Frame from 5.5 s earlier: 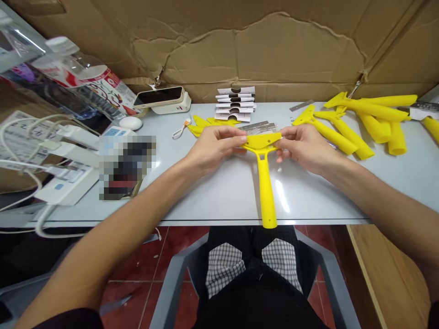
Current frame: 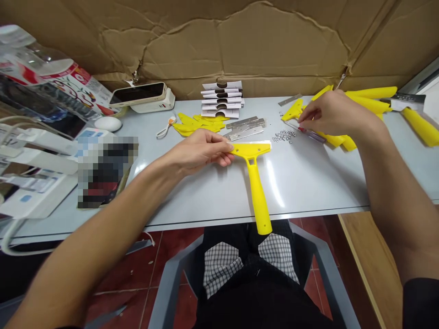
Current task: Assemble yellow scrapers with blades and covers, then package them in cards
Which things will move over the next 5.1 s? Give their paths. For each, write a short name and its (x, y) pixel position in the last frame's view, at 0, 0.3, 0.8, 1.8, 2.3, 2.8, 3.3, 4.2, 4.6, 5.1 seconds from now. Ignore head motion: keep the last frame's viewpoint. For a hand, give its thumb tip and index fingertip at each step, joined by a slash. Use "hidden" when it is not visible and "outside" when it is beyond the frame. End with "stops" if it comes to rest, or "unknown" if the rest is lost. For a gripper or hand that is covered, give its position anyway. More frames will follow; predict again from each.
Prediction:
yellow scraper: (254, 178) (255, 182) (256, 182) (267, 183) (266, 182) (261, 177) (260, 173) (254, 162) (240, 157) (239, 155)
small silver screw: hidden hidden hidden (249, 153) (250, 154) (241, 148) (243, 143) (245, 132) hidden hidden
left hand: (237, 150)/(235, 155) (239, 152)/(235, 157) (240, 153)/(236, 158) (249, 155)/(248, 162) (247, 154)/(246, 162) (241, 148)/(240, 154) (240, 142)/(241, 148) (253, 146)/(237, 124) (246, 159)/(250, 126) (246, 156)/(248, 133)
right hand: (306, 123)/(302, 126) (297, 129)/(289, 131) (292, 132)/(291, 136) (251, 153)/(251, 155) (256, 149)/(249, 148) (246, 149)/(259, 152) (247, 145)/(260, 146) (252, 135)/(263, 140) (249, 134)/(263, 139) (248, 141)/(261, 144)

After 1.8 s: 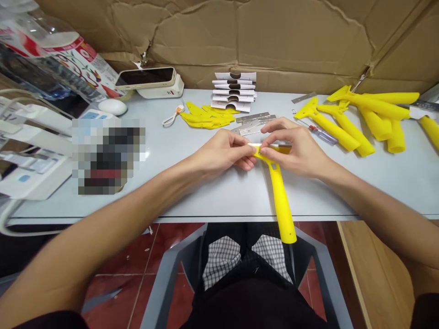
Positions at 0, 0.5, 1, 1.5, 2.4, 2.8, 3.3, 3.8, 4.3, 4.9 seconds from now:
yellow scraper: (277, 183) (276, 182) (272, 176) (270, 172) (264, 161) (251, 154) (250, 151) stops
small silver screw: (260, 150) (261, 152) (253, 145) (255, 139) (258, 128) hidden hidden hidden hidden hidden
left hand: (260, 152)/(259, 160) (258, 152)/(257, 159) (252, 145)/(251, 151) (251, 138)/(252, 144) (265, 143)/(249, 118) (256, 156)/(263, 122) (256, 154)/(259, 129) stops
right hand: (262, 150)/(261, 153) (268, 147)/(261, 145) (258, 146)/(271, 150) (259, 142)/(273, 145) (264, 132)/(276, 138) (263, 131)/(277, 137) (261, 137)/(274, 142) (265, 126)/(272, 136) (255, 141)/(272, 144) (256, 141)/(273, 144)

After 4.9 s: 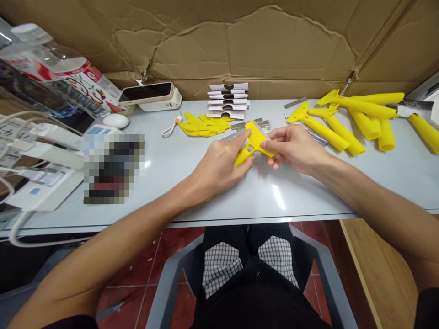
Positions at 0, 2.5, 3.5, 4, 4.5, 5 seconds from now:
yellow scraper: (241, 157) (232, 157) (237, 164) (237, 163) (237, 163) (235, 160)
left hand: (248, 158)/(251, 132) (249, 153)/(232, 155) (254, 158)/(243, 161) (256, 160)/(243, 164) (255, 159)/(243, 163) (254, 156)/(238, 160)

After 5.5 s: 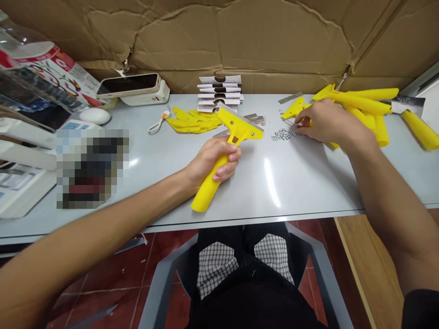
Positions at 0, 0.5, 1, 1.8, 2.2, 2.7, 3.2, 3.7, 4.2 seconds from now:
clear screwdriver with red collar: (303, 126) (287, 127) (287, 129) (288, 127) (289, 127) (291, 127) (291, 127) (274, 132) (286, 126)
left hand: (246, 151)/(229, 154) (243, 148)/(228, 155) (243, 148)/(228, 151) (246, 153)/(235, 147) (245, 153)/(236, 148) (245, 153)/(236, 148) (245, 152)/(236, 148) (243, 151)/(234, 148) (242, 149)/(231, 148)
right hand: (298, 132)/(297, 127) (279, 131)/(271, 133) (279, 130)/(267, 132) (279, 127)/(284, 145) (271, 127)/(275, 141) (278, 123)/(286, 142) (279, 124)/(287, 142) (286, 130)/(274, 138) (280, 125)/(279, 133)

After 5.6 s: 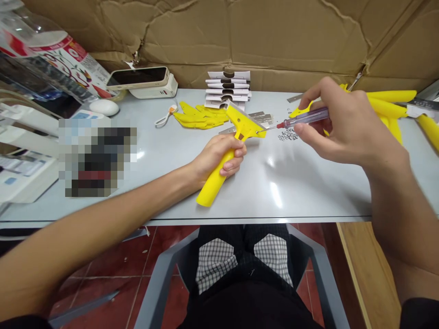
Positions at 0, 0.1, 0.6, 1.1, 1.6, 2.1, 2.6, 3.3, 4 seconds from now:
right hand: (299, 128)/(302, 118) (301, 126)/(300, 116) (299, 126)/(305, 119) (295, 122)/(302, 121) (297, 126)/(300, 120) (299, 130)/(297, 121) (299, 131)/(297, 124) (295, 124)/(300, 123) (298, 131)/(292, 127)

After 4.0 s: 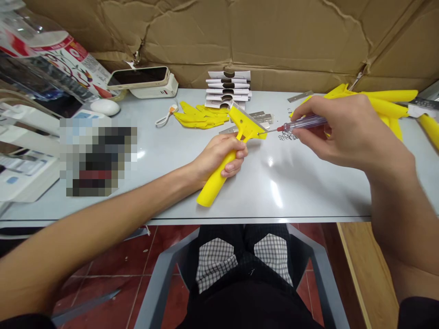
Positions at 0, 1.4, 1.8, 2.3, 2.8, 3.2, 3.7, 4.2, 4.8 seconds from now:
clear screwdriver with red collar: (298, 124) (312, 115) (315, 127) (313, 129) (313, 129) hidden hidden hidden hidden
left hand: (249, 147)/(238, 147) (248, 142)/(248, 139) (247, 139)/(242, 140) (247, 139)/(242, 142) (246, 139)/(240, 141) (245, 139)/(240, 140) (244, 135)/(241, 139) (243, 131)/(248, 131) (257, 136)/(250, 134)
right hand: (298, 130)/(292, 127) (313, 119)/(306, 118) (314, 132)/(312, 129) (312, 132)/(311, 130) (310, 134)/(312, 132) (303, 127)/(298, 125) (284, 133)/(278, 138) (286, 126)/(279, 131) (277, 125)/(281, 128)

